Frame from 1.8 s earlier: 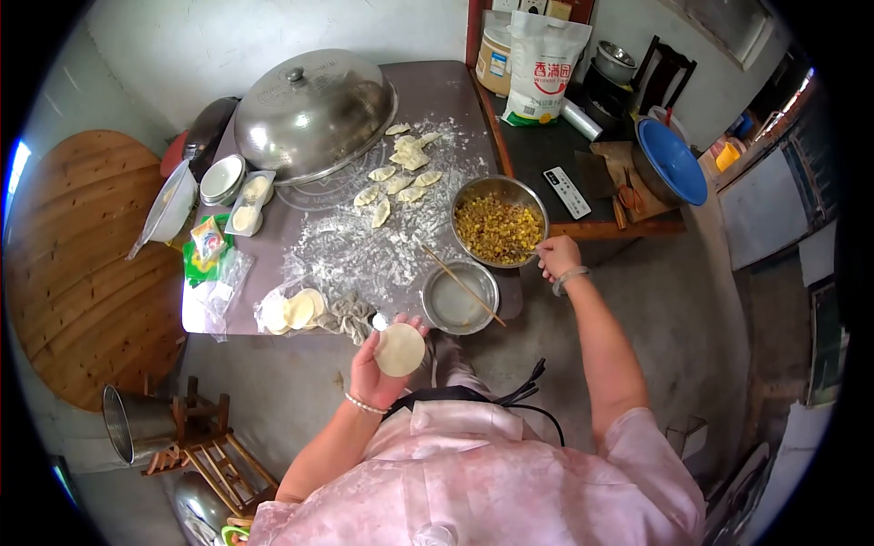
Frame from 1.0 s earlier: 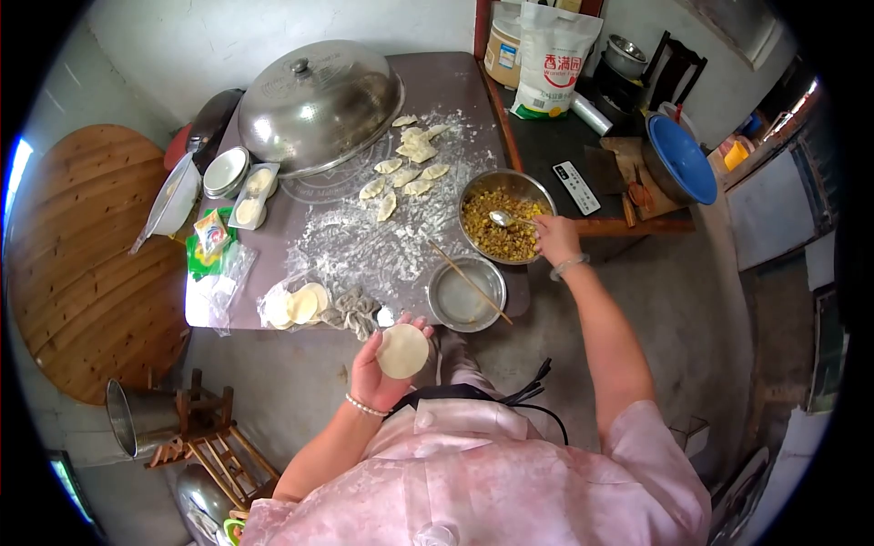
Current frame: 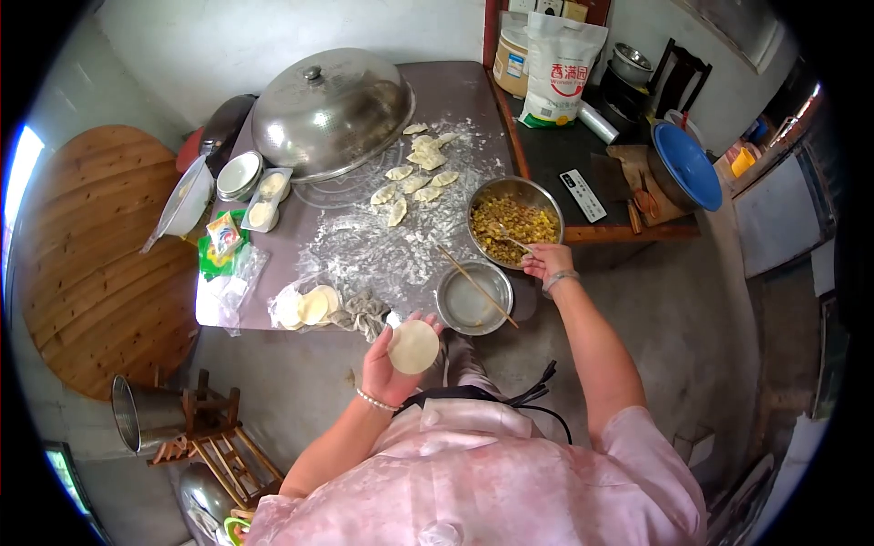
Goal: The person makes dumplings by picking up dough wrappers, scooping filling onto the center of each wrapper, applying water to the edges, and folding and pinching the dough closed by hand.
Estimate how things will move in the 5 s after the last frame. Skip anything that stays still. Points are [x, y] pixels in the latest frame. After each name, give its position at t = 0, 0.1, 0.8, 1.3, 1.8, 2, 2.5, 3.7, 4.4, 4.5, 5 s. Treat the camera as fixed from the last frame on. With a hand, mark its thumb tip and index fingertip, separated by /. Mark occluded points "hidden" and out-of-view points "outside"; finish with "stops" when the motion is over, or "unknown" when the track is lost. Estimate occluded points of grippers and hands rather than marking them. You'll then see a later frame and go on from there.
round dough wrapper (dumpling): [412, 347] [416, 341] [488, 221] [493, 223] [484, 231] [463, 243] [390, 319] [411, 327] [417, 343] [419, 346] [422, 350]
metal spoon: [511, 239] [515, 235] [520, 224] [524, 223] [541, 215] [531, 244] stops
wooden chopstick: [478, 287] [478, 287] [478, 287] [478, 287] [478, 287] [478, 287] [441, 280] [402, 412] [344, 470] [338, 469] [291, 490]
left hand: [386, 324]/[419, 313] [389, 317]/[423, 306] [458, 200]/[491, 193] [473, 203]/[495, 195] [464, 207]/[488, 201] [440, 220]/[469, 211] [362, 297]/[395, 284] [377, 306]/[415, 289] [381, 316]/[427, 302] [381, 317]/[429, 304] [384, 318]/[437, 309]
right hand: [534, 249]/[529, 245] [540, 247]/[535, 243] [547, 236]/[540, 232] [555, 244]/[547, 234] [570, 234]/[563, 229] [558, 252]/[563, 237] [481, 295]/[470, 276] [524, 348]/[508, 337] [516, 350]/[497, 339] [514, 350]/[495, 339] [516, 342]/[492, 336]

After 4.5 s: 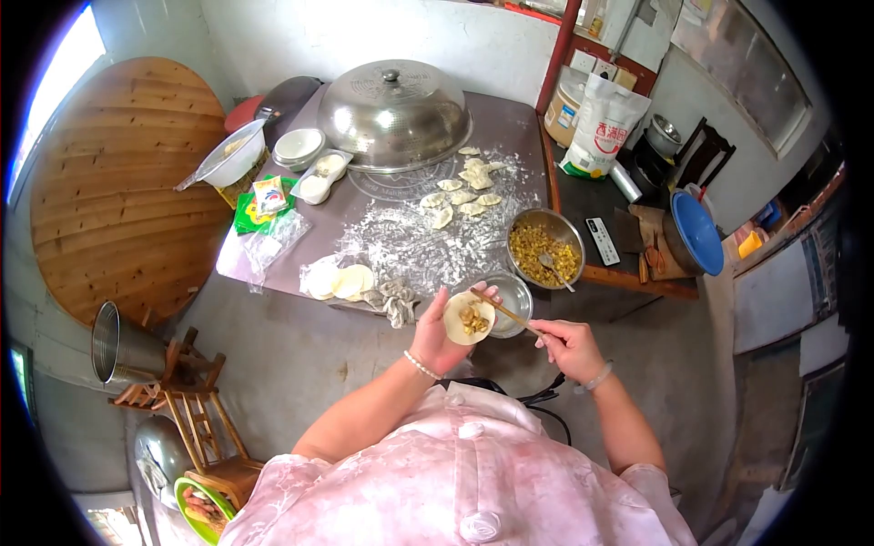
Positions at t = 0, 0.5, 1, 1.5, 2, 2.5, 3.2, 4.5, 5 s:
round dough wrapper (dumpling): [468, 318] [469, 323] [459, 321] [452, 309] [447, 302] [452, 304] [445, 308] [446, 298] [439, 309]
wooden chopstick: [508, 313] [498, 310] [538, 299] [529, 300] [499, 329] [482, 335] [519, 320] [485, 322] [499, 283]
left hand: [441, 285]/[484, 284] [444, 287]/[488, 291] [431, 286]/[476, 288] [413, 282]/[461, 274] [406, 277]/[452, 266] [411, 276]/[461, 267] [403, 277]/[456, 270] [397, 273]/[449, 258] [392, 279]/[447, 271]
right hand: [545, 336]/[531, 324] [550, 327]/[533, 318] [558, 308]/[547, 303] [556, 317]/[545, 309] [545, 341]/[527, 332] [533, 344]/[513, 336] [540, 327]/[530, 324] [524, 345]/[511, 330] [513, 305]/[509, 291]

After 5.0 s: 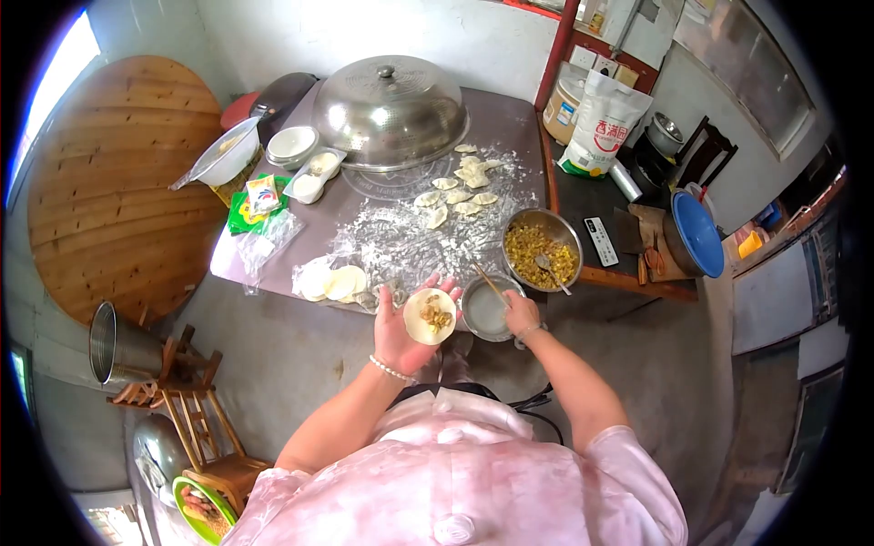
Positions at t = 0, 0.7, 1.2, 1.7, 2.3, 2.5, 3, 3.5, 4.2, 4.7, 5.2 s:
round dough wrapper (dumpling): [429, 315] [449, 324] [458, 335] [463, 348] [467, 359] [468, 359] [481, 358] [487, 363] [493, 349] [499, 348] [505, 346]
wooden chopstick: [493, 287] [497, 307] stops
left hand: [381, 285]/[438, 276] [404, 288]/[459, 281] [417, 292]/[473, 289] [434, 298]/[491, 308] [467, 313]/[498, 337] [470, 311]/[503, 342] [490, 385]/[511, 356] [488, 378]/[518, 359] [501, 363]/[507, 330] [500, 350]/[503, 337] [488, 340]/[490, 336]
right hand: [508, 307]/[505, 293] [496, 345]/[491, 339] [508, 329]/[509, 320] [503, 346]/[498, 339] [496, 355]/[496, 350] [496, 352]/[498, 349] [498, 351]/[503, 349] [501, 356]/[495, 345] [513, 347]/[517, 343] [512, 349]/[518, 343] [513, 357]/[518, 335]

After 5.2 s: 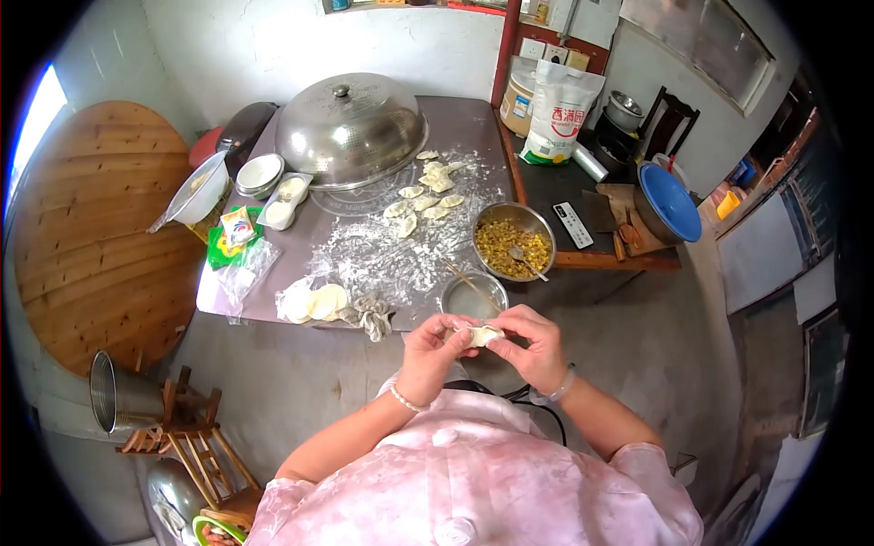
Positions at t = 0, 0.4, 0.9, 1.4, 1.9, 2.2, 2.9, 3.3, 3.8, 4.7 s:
left hand: [464, 332]/[465, 329] [467, 335]/[467, 327] [473, 340]/[475, 328] [480, 345]/[477, 333] [483, 356]/[479, 325] [483, 354]/[478, 324] [485, 349]/[482, 338] [490, 349]/[483, 340] [486, 350]/[482, 326] [477, 353]/[478, 343]
right hand: [491, 345]/[492, 324] [494, 336]/[494, 331] [497, 341]/[498, 337] [489, 346]/[487, 337] [500, 336]/[501, 325] [495, 343]/[494, 338] [493, 345]/[496, 339] [499, 341]/[499, 336] [495, 341]/[493, 331] [483, 350]/[487, 345]

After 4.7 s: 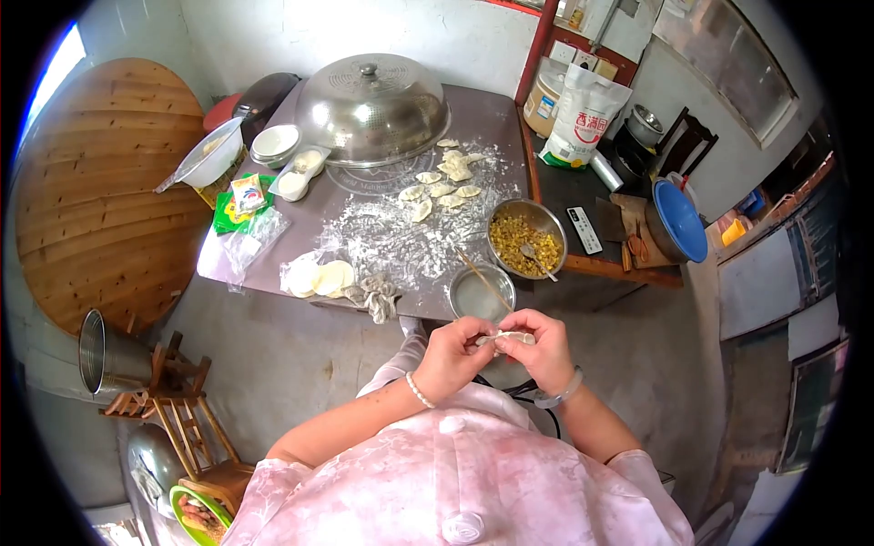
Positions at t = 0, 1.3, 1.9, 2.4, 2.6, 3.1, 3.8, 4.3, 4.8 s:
round dough wrapper (dumpling): [505, 337] [506, 338] [497, 340] [494, 346] [502, 320] [487, 308] [459, 298] [430, 292] [400, 193]
left hand: [489, 344]/[491, 334] [487, 344]/[485, 339] [480, 335]/[480, 334] [479, 336]/[479, 329] [472, 313]/[473, 303] [496, 339]/[498, 344] [464, 311]/[461, 303] [425, 292]/[430, 292] [389, 249]/[392, 252]
right hand: [498, 341]/[502, 336] [495, 340]/[495, 334] [495, 338]/[487, 320] [489, 343]/[482, 323] [502, 316]/[492, 304] [489, 308]/[486, 292] [468, 301]/[461, 294] [465, 300]/[459, 293] [488, 301]/[481, 298]

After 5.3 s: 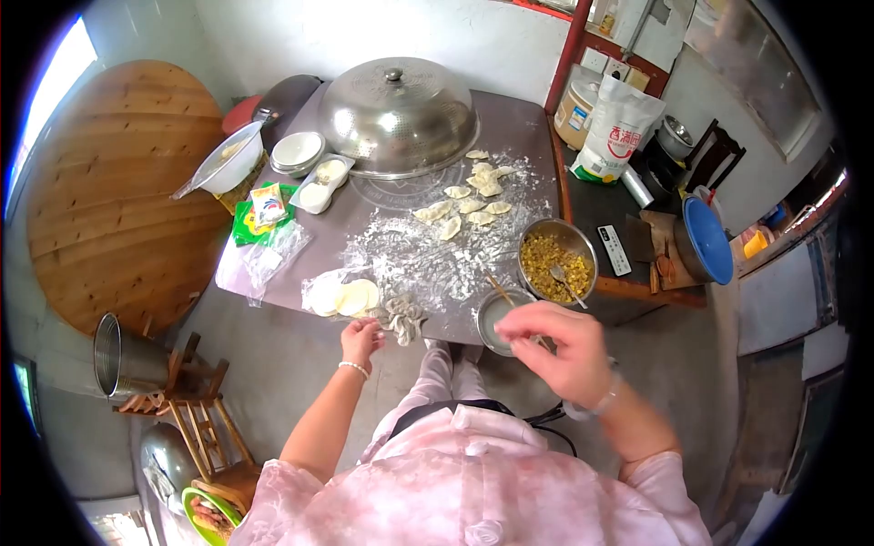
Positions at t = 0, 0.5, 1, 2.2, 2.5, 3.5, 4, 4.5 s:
round dough wrapper: [332, 295] [332, 294] [327, 290] [504, 340] [496, 345] [472, 360] [481, 355] [443, 348]
left hand: [375, 325]/[376, 321] [343, 305]/[343, 312] [342, 304]/[341, 305] [439, 330]/[459, 333] [421, 313]/[468, 308] [449, 310]/[492, 308] [447, 315]/[497, 323] [415, 318]/[451, 319]

